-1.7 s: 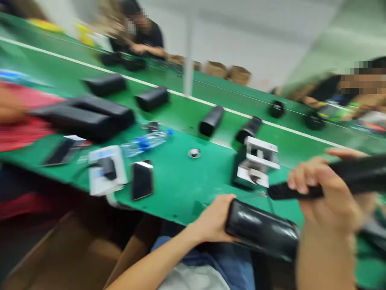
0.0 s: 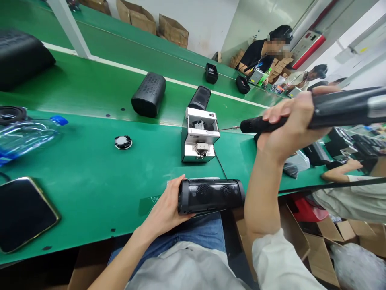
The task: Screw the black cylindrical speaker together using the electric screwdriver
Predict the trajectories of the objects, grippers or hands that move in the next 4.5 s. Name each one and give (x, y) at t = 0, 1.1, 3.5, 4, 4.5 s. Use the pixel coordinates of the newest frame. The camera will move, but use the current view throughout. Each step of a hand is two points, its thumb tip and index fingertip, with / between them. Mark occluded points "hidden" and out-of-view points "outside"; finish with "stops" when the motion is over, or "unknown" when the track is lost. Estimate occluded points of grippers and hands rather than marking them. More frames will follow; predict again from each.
black corded electric screwdriver: (317, 111) (255, 92) (291, 118) (257, 96) (269, 103)
right hand: (289, 87)/(298, 91) (222, 88)/(230, 98) (268, 103)/(290, 105) (226, 95)/(234, 98) (235, 100)/(245, 105)

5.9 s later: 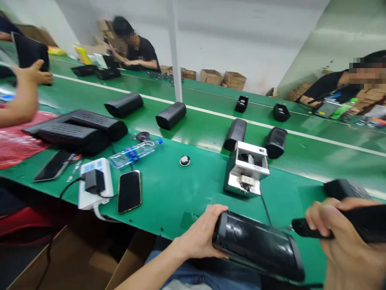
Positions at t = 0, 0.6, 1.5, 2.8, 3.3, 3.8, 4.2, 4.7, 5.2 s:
black cylindrical speaker: (256, 246) (249, 239) (249, 238) (252, 241) (244, 236) stops
black corded electric screwdriver: (353, 223) outside outside outside outside (330, 154) (328, 151) (321, 154) (314, 149)
left hand: (226, 261)/(227, 209) (221, 244)/(226, 208) (224, 241)/(226, 207) (226, 256)/(226, 208) (216, 240)/(220, 207) (217, 242)/(220, 206) stops
right hand: (310, 199)/(337, 205) (325, 155)/(343, 162) outside (333, 206)/(357, 214) (369, 175)/outside (290, 145)/(297, 150) (285, 144)/(294, 149) (283, 146)/(294, 151) (274, 140)/(285, 149)

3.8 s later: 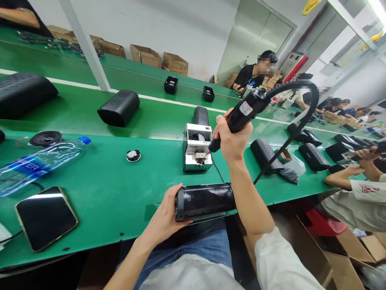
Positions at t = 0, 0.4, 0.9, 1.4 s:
right hand: (218, 116)/(223, 119) (215, 116)/(221, 119) (215, 119)/(222, 121) (208, 115)/(218, 121)

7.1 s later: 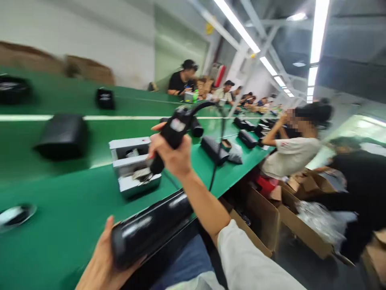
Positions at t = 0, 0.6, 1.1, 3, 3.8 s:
black cylindrical speaker: (154, 226) (161, 222) stops
black corded electric screwdriver: (174, 135) (150, 124) (155, 124) (202, 148) (150, 117)
left hand: (142, 243)/(116, 213) (140, 257)/(114, 218) (143, 255)/(116, 216) (144, 244)/(119, 210) (140, 255)/(115, 217)
right hand: (153, 135)/(154, 131) (124, 128)/(133, 131) (128, 126)/(140, 130) (158, 165)/(164, 145) (119, 119)/(134, 122)

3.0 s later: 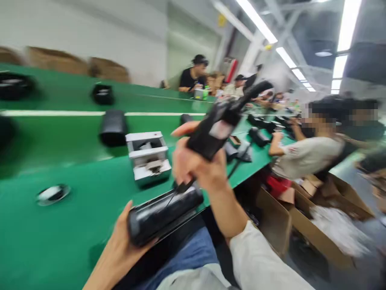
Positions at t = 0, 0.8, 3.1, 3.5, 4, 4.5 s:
black corded electric screwdriver: (208, 141) (159, 112) (204, 177) (189, 117) (161, 114) (231, 149)
left hand: (154, 231)/(133, 198) (151, 241)/(129, 204) (154, 233)/(133, 200) (149, 237)/(130, 205) stops
right hand: (166, 155)/(173, 138) (132, 115)/(146, 118) (171, 217)/(178, 189) (165, 119)/(176, 122) (138, 119)/(149, 120) (211, 142)/(225, 137)

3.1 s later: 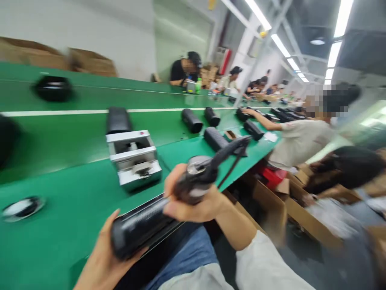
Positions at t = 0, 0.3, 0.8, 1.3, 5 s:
black cylindrical speaker: (151, 222) (160, 218) (160, 218) (158, 217) hidden
black corded electric screwdriver: (192, 184) (168, 112) (138, 109) (221, 152) hidden
left hand: (144, 242)/(118, 209) (139, 247)/(114, 214) stops
right hand: (149, 241)/(160, 202) (136, 116)/(152, 119) (109, 117)/(123, 117) (196, 143)/(214, 137) unknown

